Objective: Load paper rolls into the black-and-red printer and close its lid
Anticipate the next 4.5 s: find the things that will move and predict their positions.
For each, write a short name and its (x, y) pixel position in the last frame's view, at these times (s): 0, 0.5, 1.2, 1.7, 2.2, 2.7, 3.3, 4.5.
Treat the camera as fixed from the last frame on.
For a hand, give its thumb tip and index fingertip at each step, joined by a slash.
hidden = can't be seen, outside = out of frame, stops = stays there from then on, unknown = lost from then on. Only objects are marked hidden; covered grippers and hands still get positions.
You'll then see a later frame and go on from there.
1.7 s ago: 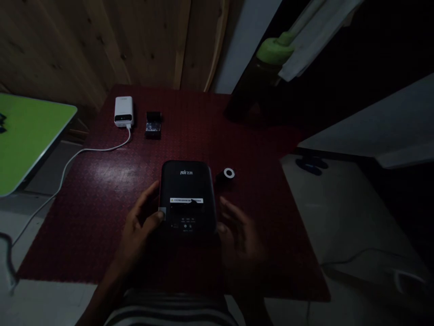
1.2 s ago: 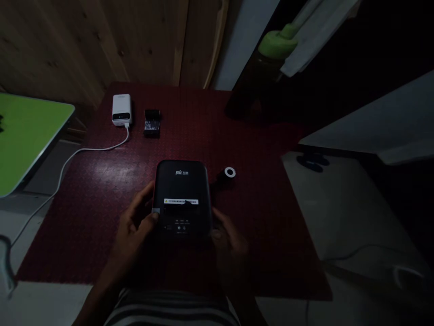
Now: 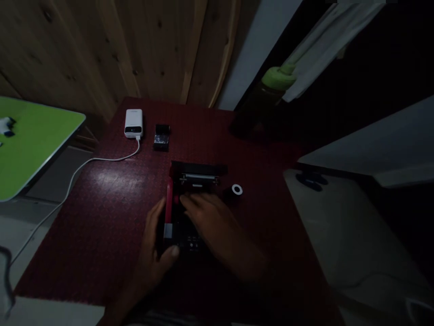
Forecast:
black paper roll with white end: hidden (188, 204) (231, 237) (226, 236) stops
black paper roll with white end: (234, 192) (234, 192) (234, 192) (234, 192) (270, 217) (186, 203) hidden hidden
left hand: (175, 241)/(164, 202) (179, 242)/(165, 201) (176, 238)/(164, 201) (174, 235)/(163, 200) (175, 238)/(164, 201) (177, 238)/(164, 201) (178, 239)/(164, 201) (175, 206)/(165, 183)
right hand: (191, 207)/(177, 204) (190, 207)/(179, 204) (227, 239)/(226, 227) (253, 212)/(252, 200) (262, 222)/(248, 203) (195, 208)/(186, 206) (193, 204)/(180, 205) (213, 243)/(198, 237)

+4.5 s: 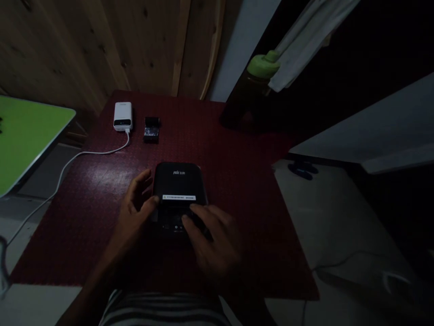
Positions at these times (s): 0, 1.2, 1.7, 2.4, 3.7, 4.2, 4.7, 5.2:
black paper roll with white end: (212, 219) (212, 219) (212, 219) (212, 219) (212, 219) (212, 219) (234, 217) (176, 190)
left hand: (160, 192)/(152, 171) (157, 207)/(154, 184) (159, 207)/(154, 182) (161, 220)/(152, 187) stops
right hand: (195, 223)/(182, 219) (229, 211)/(226, 200) (225, 209)/(220, 200) (176, 190)/(169, 189) (217, 184)/(222, 179) (228, 215)/(226, 202) (227, 223)/(225, 210) (182, 195)/(173, 190)

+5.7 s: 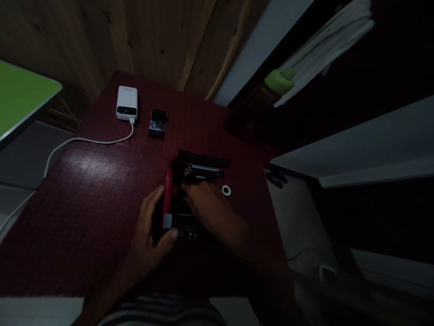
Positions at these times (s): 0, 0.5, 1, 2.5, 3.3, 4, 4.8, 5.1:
black-and-red printer: (191, 201) (192, 202) (199, 205) (193, 206) (192, 205) (193, 202) stops
black paper roll with white end: hidden hidden hidden hidden hidden hidden (257, 223) (228, 225)
left hand: (175, 225)/(165, 188) (174, 225)/(165, 189) (179, 150)/(182, 143) (170, 216)/(162, 190) (172, 213)/(165, 189) (171, 229)/(164, 193) (169, 227)/(162, 192) (169, 227)/(161, 190)
right hand: (190, 194)/(181, 197) (194, 212)/(177, 210) (202, 216)/(197, 224) (225, 233)/(223, 218) (216, 240)/(209, 221) (189, 197)/(177, 194) (246, 225)/(246, 212) (224, 230)/(220, 215)

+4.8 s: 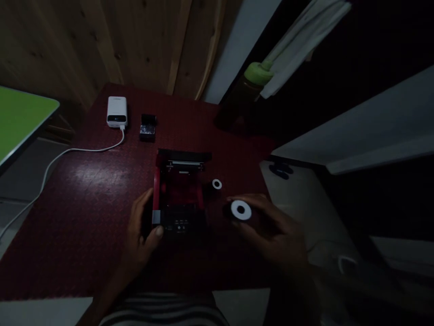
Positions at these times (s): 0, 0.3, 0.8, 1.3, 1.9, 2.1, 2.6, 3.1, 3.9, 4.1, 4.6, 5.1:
black paper roll with white end: (237, 210) (218, 218) (214, 217) stops
black paper roll with white end: (214, 187) (214, 187) (214, 187) (232, 188) (177, 192) (174, 191) hidden hidden hidden hidden hidden hidden
left hand: (158, 223)/(151, 191) (159, 223)/(151, 190) (157, 222)/(150, 190) (159, 222)/(151, 190) (160, 224)/(152, 192) (160, 224)/(152, 191) (161, 224)/(152, 191) (148, 161)/(152, 149) (164, 198)/(157, 177) (164, 198)/(157, 177) (161, 211)/(155, 189) (159, 210)/(152, 188)
right hand: (230, 214)/(228, 201) (216, 223)/(212, 210) (233, 211)/(229, 199) (224, 192)/(221, 180) (182, 198)/(172, 196) (179, 195)/(170, 193) (183, 194)/(164, 190) (191, 204)/(182, 208) (193, 219)/(186, 214) (195, 219)/(185, 213) (225, 222)/(221, 209) (226, 216)/(222, 205)

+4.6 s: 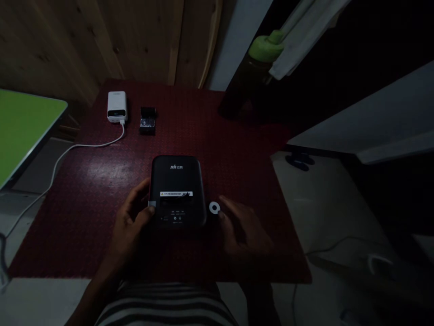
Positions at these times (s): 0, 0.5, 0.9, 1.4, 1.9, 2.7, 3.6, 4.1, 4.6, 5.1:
black paper roll with white end: (213, 209) (213, 209) (213, 209) (213, 209) (213, 209) (213, 209) (175, 185) (173, 183) hidden hidden
black paper roll with white end: hidden hidden hidden (171, 177) (180, 181) (224, 176) stops
left hand: (156, 201)/(152, 180) (155, 200)/(150, 179) (156, 210)/(148, 182) (166, 214)/(150, 181) (163, 212)/(150, 180) (163, 211)/(147, 177) (165, 215)/(151, 180) (166, 214)/(151, 179) (166, 215)/(151, 180) (144, 139)/(150, 135)
right hand: (223, 212)/(218, 199) (225, 206)/(220, 195) (181, 184)/(169, 179) (174, 184)/(167, 175) (186, 187)/(179, 178) (224, 187)/(230, 173) (181, 186)/(171, 183) (178, 182)/(173, 189) (182, 193)/(161, 191) (174, 196)/(174, 205)

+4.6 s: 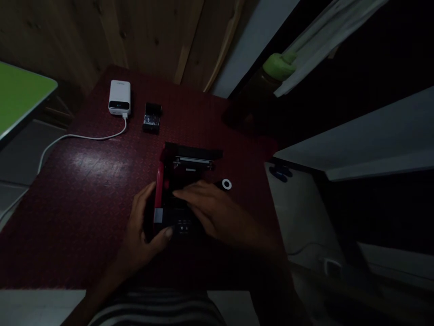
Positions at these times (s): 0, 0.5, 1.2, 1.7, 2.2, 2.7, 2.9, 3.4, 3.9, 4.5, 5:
black paper roll with white end: hidden hidden hidden hidden hidden hidden hidden hidden (181, 193) (227, 225) (222, 222)
left hand: (170, 224)/(156, 184) (160, 142)/(161, 136) (167, 191)/(155, 164) (167, 194)/(158, 170) (161, 208)/(155, 185) (164, 206)/(156, 184) (160, 208)/(154, 185) (163, 223)/(155, 188) (164, 222)/(155, 187) (163, 217)/(155, 187) (159, 218)/(150, 187)
right hand: (188, 202)/(167, 198) (183, 206)/(181, 215) (194, 218)/(182, 218) (189, 220)/(185, 221) (213, 227)/(205, 212) (211, 228)/(206, 212) (211, 228)/(205, 213) (180, 189)/(167, 187) (183, 198)/(174, 192) (225, 230)/(222, 216) (236, 228)/(234, 206)

